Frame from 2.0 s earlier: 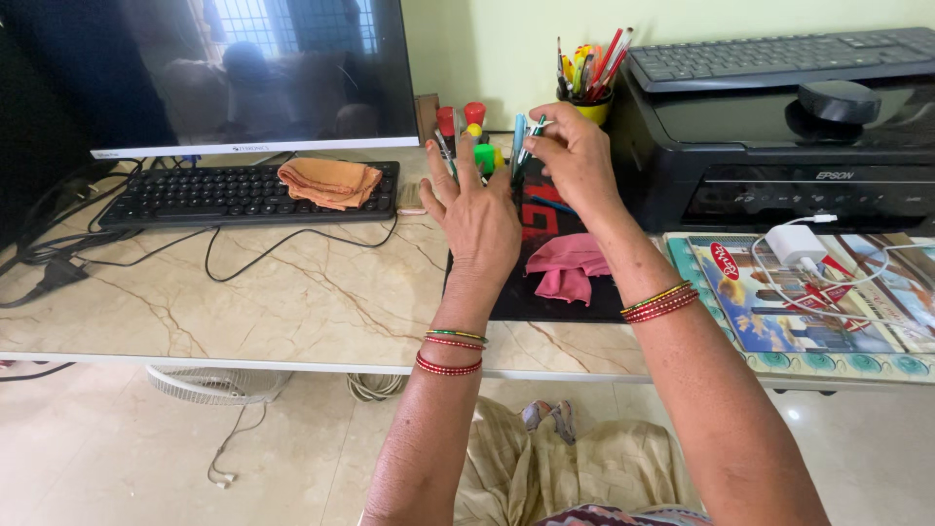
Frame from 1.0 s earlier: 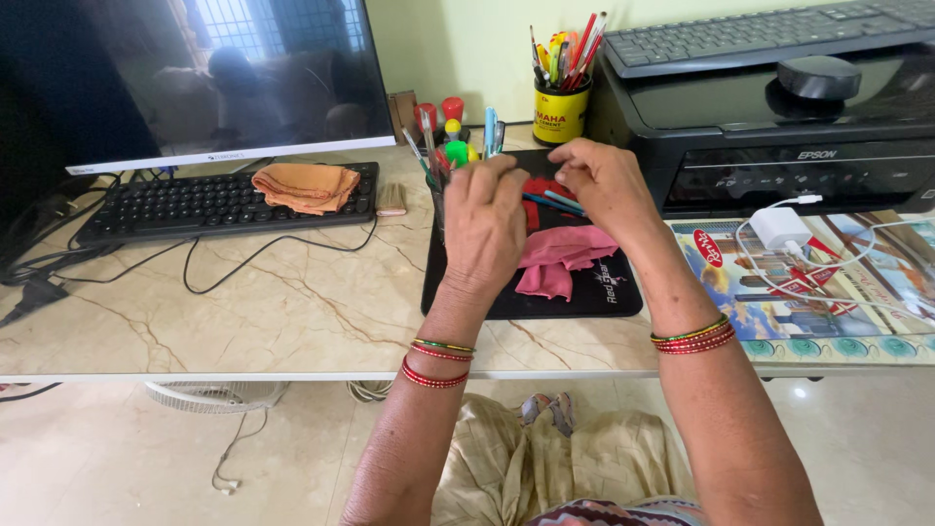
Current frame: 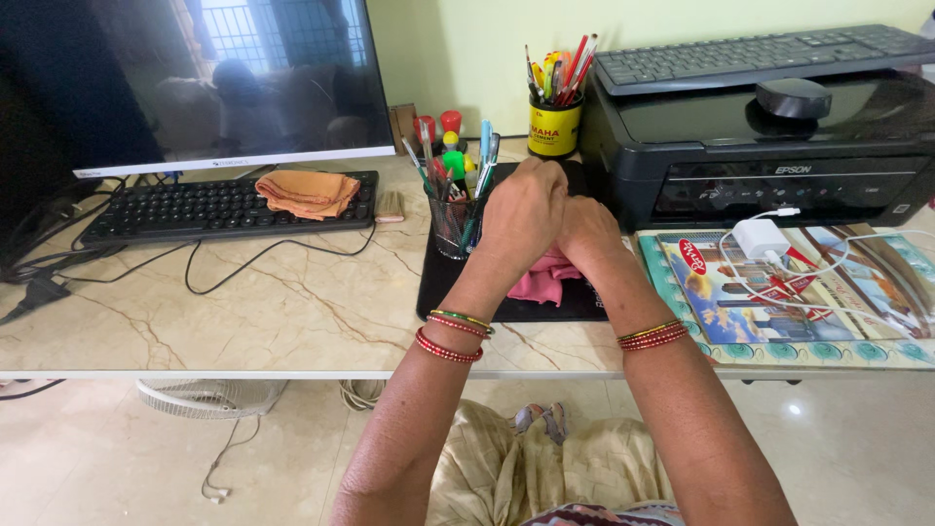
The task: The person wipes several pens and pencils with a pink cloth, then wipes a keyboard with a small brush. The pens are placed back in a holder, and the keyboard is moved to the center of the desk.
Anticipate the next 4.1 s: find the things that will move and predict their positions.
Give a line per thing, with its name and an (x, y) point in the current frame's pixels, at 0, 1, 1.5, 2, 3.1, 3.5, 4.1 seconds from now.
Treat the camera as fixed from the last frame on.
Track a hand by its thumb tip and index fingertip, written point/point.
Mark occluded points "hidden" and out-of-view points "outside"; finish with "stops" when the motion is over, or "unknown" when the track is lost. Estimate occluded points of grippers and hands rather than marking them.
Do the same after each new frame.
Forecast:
pink cloth: (542, 279) (542, 279) (550, 242) (573, 194) (577, 192) (580, 195) (559, 212)
dark blue pencil: hidden (530, 164) (533, 145) (571, 167) (578, 179) (581, 181) (581, 164)
left hand: (560, 187)/(556, 186) (539, 167)/(540, 171) (535, 167)/(534, 164) (564, 194)/(562, 180) (568, 190)/(565, 180) (573, 196)/(569, 185) (557, 189)/(554, 183)
right hand: (554, 208)/(561, 219) (551, 226)/(547, 213) (567, 214)/(567, 211) (597, 151)/(602, 149) (608, 143)/(596, 148) (610, 148)/(607, 154) (580, 161)/(579, 165)

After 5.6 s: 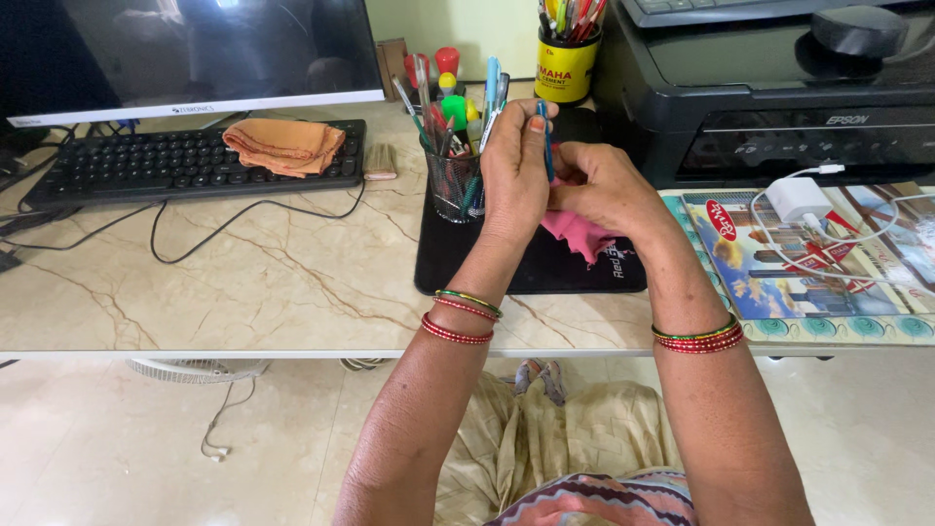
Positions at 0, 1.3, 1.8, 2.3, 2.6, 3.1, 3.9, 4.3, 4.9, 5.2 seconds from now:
pink cloth: (579, 232) (576, 226) (576, 243) (578, 253) (577, 251) (557, 258) stops
dark blue pencil: (546, 143) (559, 141) (546, 159) (544, 153) (546, 158) (583, 129) (572, 158) (545, 132) (448, 91) (439, 123)
left hand: (536, 118)/(546, 111) (553, 119)/(565, 117) (548, 112)/(536, 113) (537, 108)/(546, 102) (545, 108)/(549, 104) (585, 133)/(573, 122) (466, 135)/(384, 99) (443, 111)/(431, 113) (426, 103)/(423, 117) (411, 96)/(429, 122)
right hand: (547, 193)/(562, 187) (554, 176)/(556, 167) (541, 214)/(548, 202) (546, 233)/(551, 218) (549, 230)/(556, 214) (570, 152)/(575, 146) (578, 134)/(591, 93) (558, 97)/(564, 54) (448, 82)/(446, 41) (445, 106)/(442, 97)

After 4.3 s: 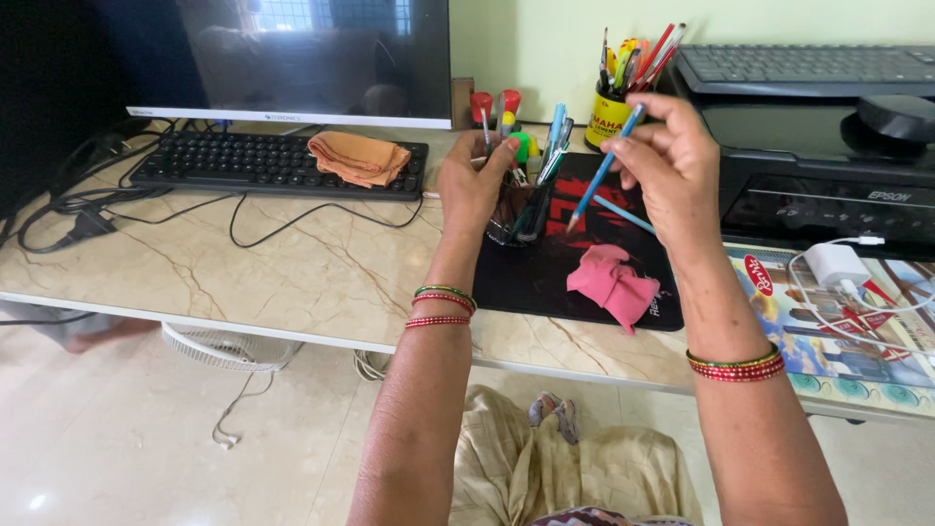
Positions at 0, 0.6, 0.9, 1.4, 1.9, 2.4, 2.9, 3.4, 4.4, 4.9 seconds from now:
pink cloth: (612, 285) (612, 285) (612, 285) (612, 285) (630, 293) (603, 185) (608, 205) (602, 195) (637, 257) (634, 261)
dark blue pencil: (605, 168) (524, 124) (511, 150) hidden hidden hidden hidden hidden hidden hidden
light blue pen: (624, 215) (624, 215) (624, 215) (624, 215) (628, 210) (648, 223) (602, 272) (603, 264) (658, 222) (654, 235)
left hand: (514, 141)/(502, 141) (500, 132)/(493, 144) (489, 125)/(498, 149) (601, 194)/(598, 169) (617, 293)/(612, 268) (591, 187)/(585, 187) (603, 192)/(595, 184) (604, 192)/(607, 176) (642, 260)/(633, 223) (635, 263)/(640, 205)
right hand: (621, 139)/(631, 103) (525, 116)/(529, 83) (519, 136)/(517, 128) (631, 167)/(628, 154) (653, 229)/(647, 227) (641, 238)/(646, 231) (595, 269)/(602, 259) (601, 254)/(594, 239) (686, 210)/(678, 189) (665, 219)/(672, 228)

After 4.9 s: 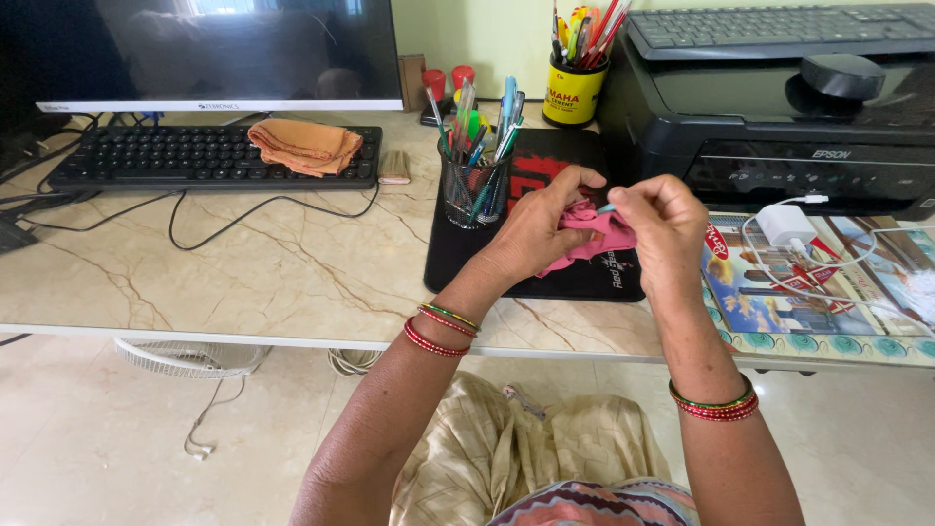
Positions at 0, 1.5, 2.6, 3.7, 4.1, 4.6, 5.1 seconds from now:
pink cloth: (592, 237) (593, 243) (539, 250) stops
black mesh pen holder: (475, 191) (475, 191) (475, 191) (475, 191) (482, 180) (482, 176) (505, 128)
light blue pen: (608, 209) (633, 196) (502, 97) (459, 112) (459, 112) (480, 103) (504, 49)
green and white pen: (504, 148) (504, 148) (504, 148) (504, 148) (504, 148) (499, 139) (520, 100)
left hand: (593, 238)/(594, 179) (574, 238)/(589, 215) (418, 147)/(419, 120) (483, 155)/(438, 128) (456, 132)/(443, 112) (462, 133)/(443, 118) (478, 96)/(468, 74)
right hand: (619, 192)/(626, 201) (650, 178)/(665, 176) (518, 90)/(527, 55) (518, 136)/(535, 111) (503, 146)/(502, 116) (481, 176)/(499, 124) (484, 141)/(515, 65)

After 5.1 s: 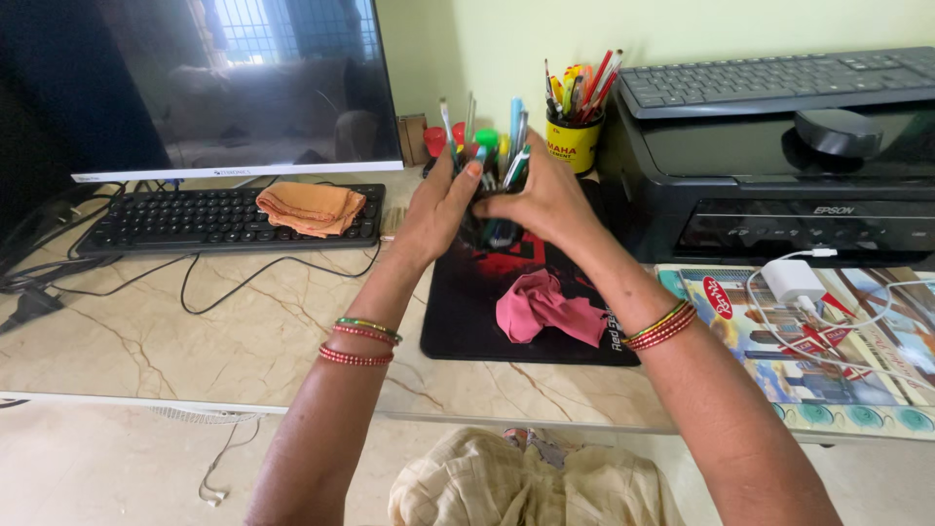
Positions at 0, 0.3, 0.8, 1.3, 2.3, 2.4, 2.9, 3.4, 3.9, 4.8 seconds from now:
pink cloth: (546, 310) (546, 310) (546, 310) (546, 310) (546, 310) (546, 310) (546, 310) (546, 310) (546, 310) (513, 307)
black mesh pen holder: (492, 213) (516, 135) (507, 128) (505, 135) stops
yellow pen holder: (573, 143) (573, 143) (573, 143) (573, 143) (565, 114) (565, 116) (553, 123) (527, 151) (490, 224) (471, 241)
light blue pen: (479, 156) (506, 67) hidden hidden hidden hidden hidden hidden hidden hidden
green and white pen: (514, 169) (547, 88) (523, 102) (520, 103) (511, 106) (511, 106) hidden hidden hidden hidden
left hand: (471, 169)/(464, 143) (476, 78)/(496, 81) (488, 180)/(491, 166) (489, 181)/(494, 170) (493, 181)/(496, 186) (494, 181)/(498, 183) (498, 182)/(497, 183) (485, 181)/(487, 178) (476, 166)/(487, 161) (452, 171)/(459, 174)
right hand: (479, 211)/(509, 135) (503, 123)/(526, 82) (493, 122)/(534, 88) (493, 118)/(530, 100) (545, 131)/(569, 105) (548, 132)/(570, 106) (554, 115)/(567, 106) (535, 138)/(548, 124) (502, 212)/(512, 196) (546, 340)/(545, 328)

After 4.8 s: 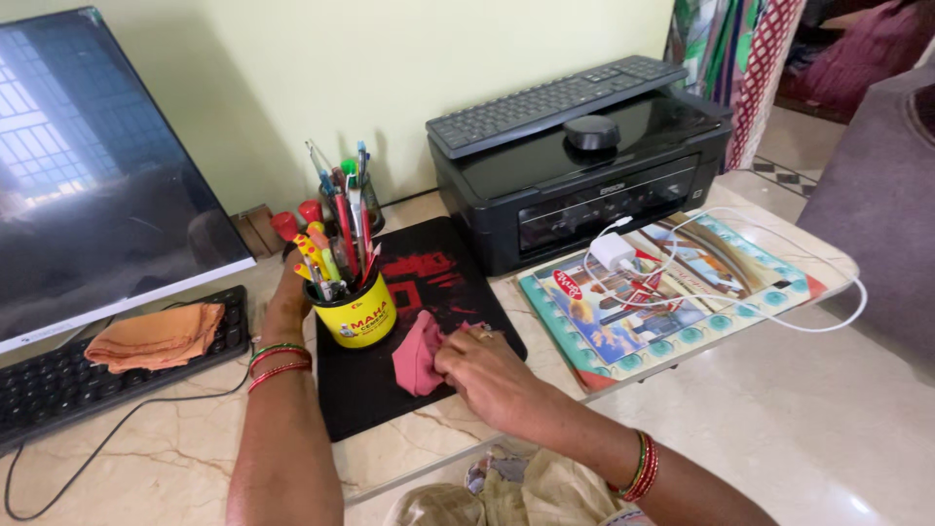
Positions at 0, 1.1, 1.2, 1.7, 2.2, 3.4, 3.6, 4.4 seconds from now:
pink cloth: (421, 355) (583, 327) (602, 323) (590, 326) (591, 323) stops
yellow pen holder: (355, 310) (355, 310) (400, 300) (385, 310) (436, 230) (442, 185) stops
gray wireless keyboard: (555, 105) (555, 105) (555, 105) (555, 105) (555, 105) (555, 105) (555, 105) (588, 103)
left hand: (326, 243)/(335, 244) (467, 336)/(456, 294) (433, 331)/(388, 280) (410, 332)/(327, 255) (454, 237)/(384, 181) (525, 161)/(499, 119) (520, 138)/(491, 109) (499, 127)/(487, 114)
right hand: (448, 382)/(444, 371) (634, 354)/(614, 334) (636, 352)/(629, 332) (621, 361)/(624, 337) (620, 351)/(621, 326) (734, 49)/(749, 41) (712, 59)/(733, 74) (718, 65)/(722, 73)

